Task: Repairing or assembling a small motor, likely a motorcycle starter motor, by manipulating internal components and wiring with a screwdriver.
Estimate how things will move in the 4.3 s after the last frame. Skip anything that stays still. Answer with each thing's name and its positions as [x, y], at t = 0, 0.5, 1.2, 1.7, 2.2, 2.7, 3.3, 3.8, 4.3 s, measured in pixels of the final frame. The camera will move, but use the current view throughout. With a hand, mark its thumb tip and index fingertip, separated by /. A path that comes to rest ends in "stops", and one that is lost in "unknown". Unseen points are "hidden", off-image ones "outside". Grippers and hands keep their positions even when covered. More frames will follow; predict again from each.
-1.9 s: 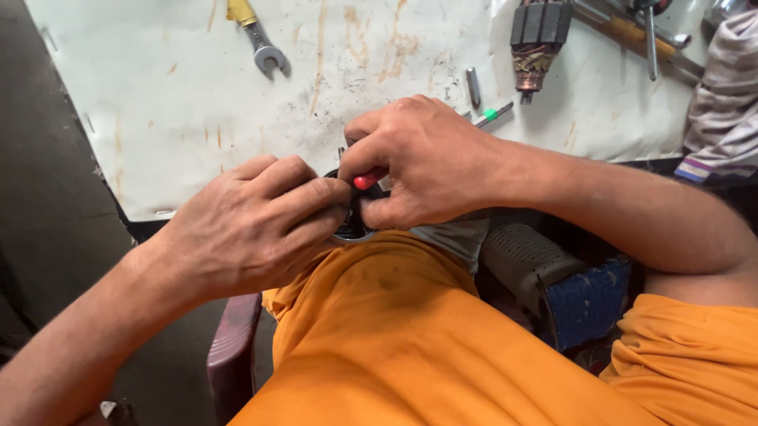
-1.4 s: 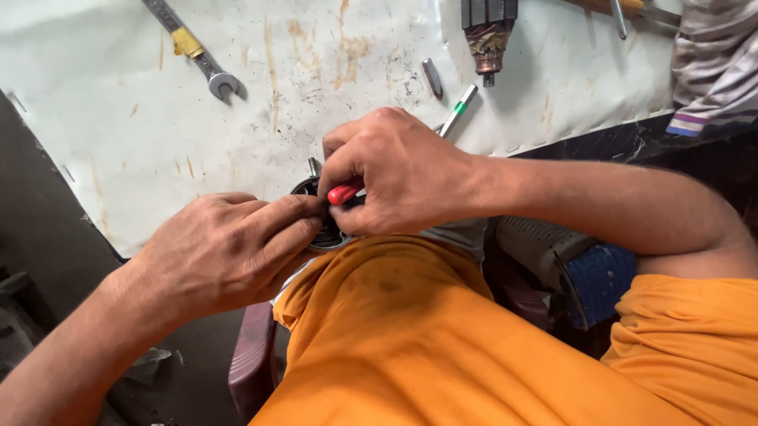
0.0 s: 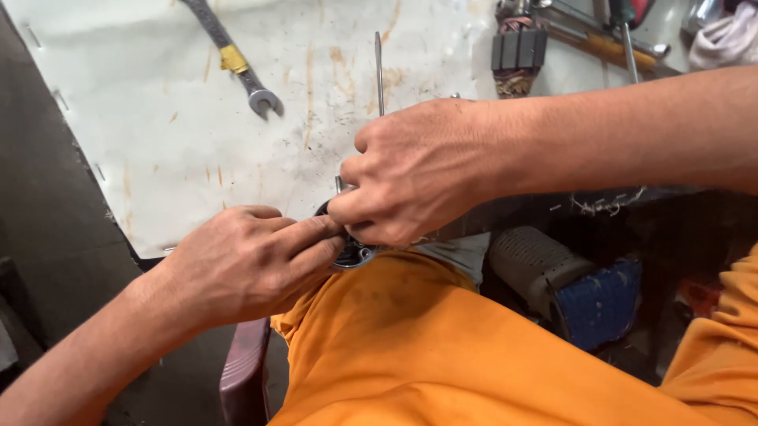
red-handled screwdriver: [380, 104] [361, 134] [388, 236] [451, 271] [415, 287] [416, 290] [433, 265] [439, 229] [425, 221]
left hand: [319, 264]/[326, 247] [309, 276]/[313, 259] [314, 272]/[329, 248] [306, 279]/[324, 251] [301, 277]/[323, 252] [303, 276]/[324, 253] [313, 277]/[327, 252] [311, 277]/[330, 254] [308, 273]/[332, 249]
right hand: [379, 216]/[387, 198] [360, 223]/[387, 184] [371, 223]/[351, 195] [436, 293]/[446, 266] [394, 310]/[415, 281] [395, 300]/[416, 283] [419, 276]/[434, 253] [441, 234]/[444, 219] [412, 220]/[419, 203]

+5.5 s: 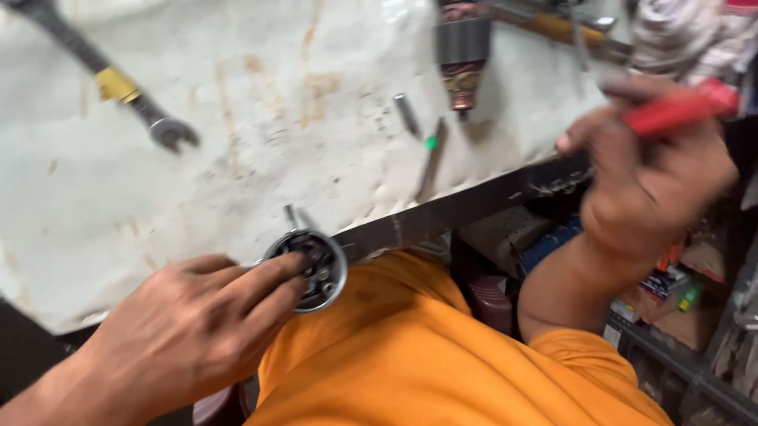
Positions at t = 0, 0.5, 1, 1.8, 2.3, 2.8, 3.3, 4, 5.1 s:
red-handled screwdriver: [649, 120] [517, 56] [529, 67] [549, 83] stops
round grey metal motor end housing: [306, 270] [306, 261] [309, 261] [301, 259] [291, 261] [297, 256] [296, 259] [295, 258] [278, 257]
copper-wound motor armature: [463, 43] [463, 43] [476, 80] [433, 287] [368, 300] [363, 305] [362, 313] [369, 320] [358, 327]
left hand: [260, 316]/[284, 288] [265, 311]/[295, 274] [266, 305]/[296, 275] [271, 302]/[291, 272] [290, 311]/[293, 275] [291, 304]/[298, 276] [291, 302]/[297, 275] [288, 299]/[296, 275] [290, 287]/[284, 275]
right hand: [605, 112]/[610, 95] [545, 46]/[547, 16] [518, 13]/[450, 13] [414, 301]/[408, 234] [390, 316]/[366, 254] [373, 323]/[365, 251] [371, 324]/[360, 256] [372, 338]/[355, 262] [329, 346]/[357, 276]

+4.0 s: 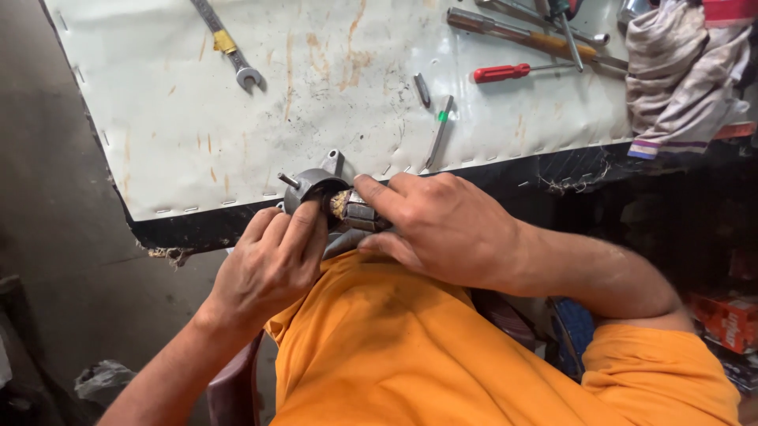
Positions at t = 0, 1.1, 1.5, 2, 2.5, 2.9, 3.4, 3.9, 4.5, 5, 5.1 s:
round grey metal motor end housing: [315, 194] [303, 179] [304, 182] [309, 189] [309, 195] [304, 193] [300, 192] [304, 199] [309, 196] [301, 189] [299, 188]
copper-wound motor armature: [364, 211] [354, 211] [351, 213] [343, 221] [337, 221] [327, 223] [332, 216] [334, 221] [338, 209] [345, 192] [344, 190]
left hand: [304, 230]/[313, 209] [307, 211]/[304, 196] [307, 210]/[301, 199] [312, 215]/[305, 212] [327, 223]/[289, 214] [299, 221]/[296, 216] [304, 226]/[292, 226] [303, 232]/[293, 219] [299, 225]/[295, 226] [318, 218]/[295, 207] [315, 213]/[293, 201]
right hand: [367, 252]/[360, 180] [330, 240]/[361, 193] [329, 241]/[361, 201] [330, 251]/[360, 212] [334, 254]/[348, 189] [331, 255]/[344, 192] [329, 249]/[361, 208] [332, 251]/[360, 207] [345, 239]/[361, 190] [345, 218]/[369, 178] [347, 214]/[370, 173]

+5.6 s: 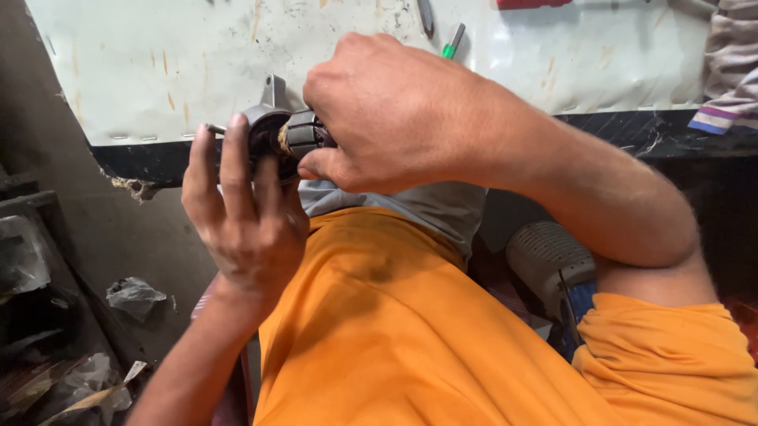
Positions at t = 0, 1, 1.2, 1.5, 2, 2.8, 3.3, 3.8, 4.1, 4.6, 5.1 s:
round grey metal motor end housing: [268, 133] [262, 153] [263, 154] [271, 155] [262, 131] [264, 107] [273, 96] [279, 99] [280, 100] [278, 99] [277, 106]
copper-wound motor armature: [308, 134] [311, 149] [313, 151] [317, 167] [427, 24] outside stops
left hand: [286, 164]/[263, 149] [285, 182]/[253, 160] [270, 186]/[257, 171] [272, 190]/[258, 165] [274, 172]/[247, 134] [261, 151]/[247, 110] [251, 143]/[253, 115] [254, 135]/[261, 122] [260, 130]/[258, 117] [272, 132]/[259, 110] [279, 135]/[253, 133]
right hand: [309, 166]/[356, 123] [301, 182]/[343, 143] [300, 185]/[334, 143] [307, 210]/[339, 159] [385, 73]/outside [261, 136]/[255, 105] [285, 131]/[280, 114] [283, 127]/[276, 106] [287, 133]/[278, 111] [286, 134]/[284, 111] [288, 138]/[286, 113]

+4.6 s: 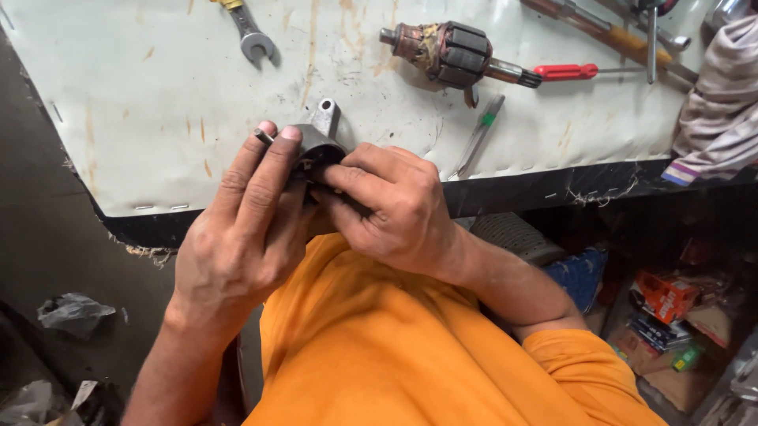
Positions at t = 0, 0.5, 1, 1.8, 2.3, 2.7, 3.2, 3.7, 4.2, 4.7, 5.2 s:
round grey metal motor end housing: [313, 155] [312, 163] [304, 170] [267, 175] [282, 183] [279, 184] [281, 194] [272, 195] [271, 203] stops
left hand: [307, 190]/[291, 168] [311, 191]/[290, 195] [310, 198]/[300, 182] [301, 220]/[266, 175] [297, 236]/[271, 177] [293, 233]/[269, 181] [290, 243]/[270, 189] [278, 249]/[265, 195] [271, 256]/[268, 204] [272, 264]/[268, 213] [270, 264]/[264, 214]
right hand: [322, 193]/[325, 174] [322, 194]/[325, 174] [330, 208]/[320, 193] [367, 170]/[366, 157] [301, 164]/[261, 160] [292, 167]/[261, 162] [283, 192]/[273, 162] [308, 195]/[268, 188] [308, 201]/[266, 194] [305, 214]/[301, 186] [315, 208]/[290, 184]

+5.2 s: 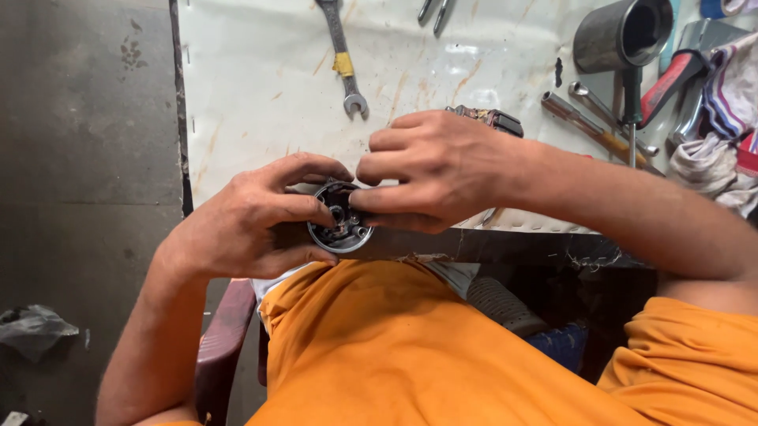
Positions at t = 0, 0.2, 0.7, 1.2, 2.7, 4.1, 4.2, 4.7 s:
red-handled screwdriver: [593, 152] [593, 152] [593, 152] [593, 152] [593, 152] [520, 193] [513, 195] [520, 191]
round grey metal motor end housing: [340, 218] [342, 218] [344, 215] [355, 211] [370, 214] [425, 189] [424, 190] [417, 192]
left hand: [329, 265]/[334, 222] [329, 262]/[332, 227] [334, 254]/[339, 224] [350, 247]/[355, 211] [347, 253]/[360, 222] [405, 224]/[413, 199] [403, 225]/[413, 200] [394, 226]/[406, 202]
right hand: [376, 223]/[362, 201] [368, 216]/[342, 201] [375, 216]/[338, 209] [387, 217]/[360, 210] [526, 170]/[532, 157] [522, 229]/[537, 205] [515, 234]/[531, 207] [522, 218]/[541, 205]

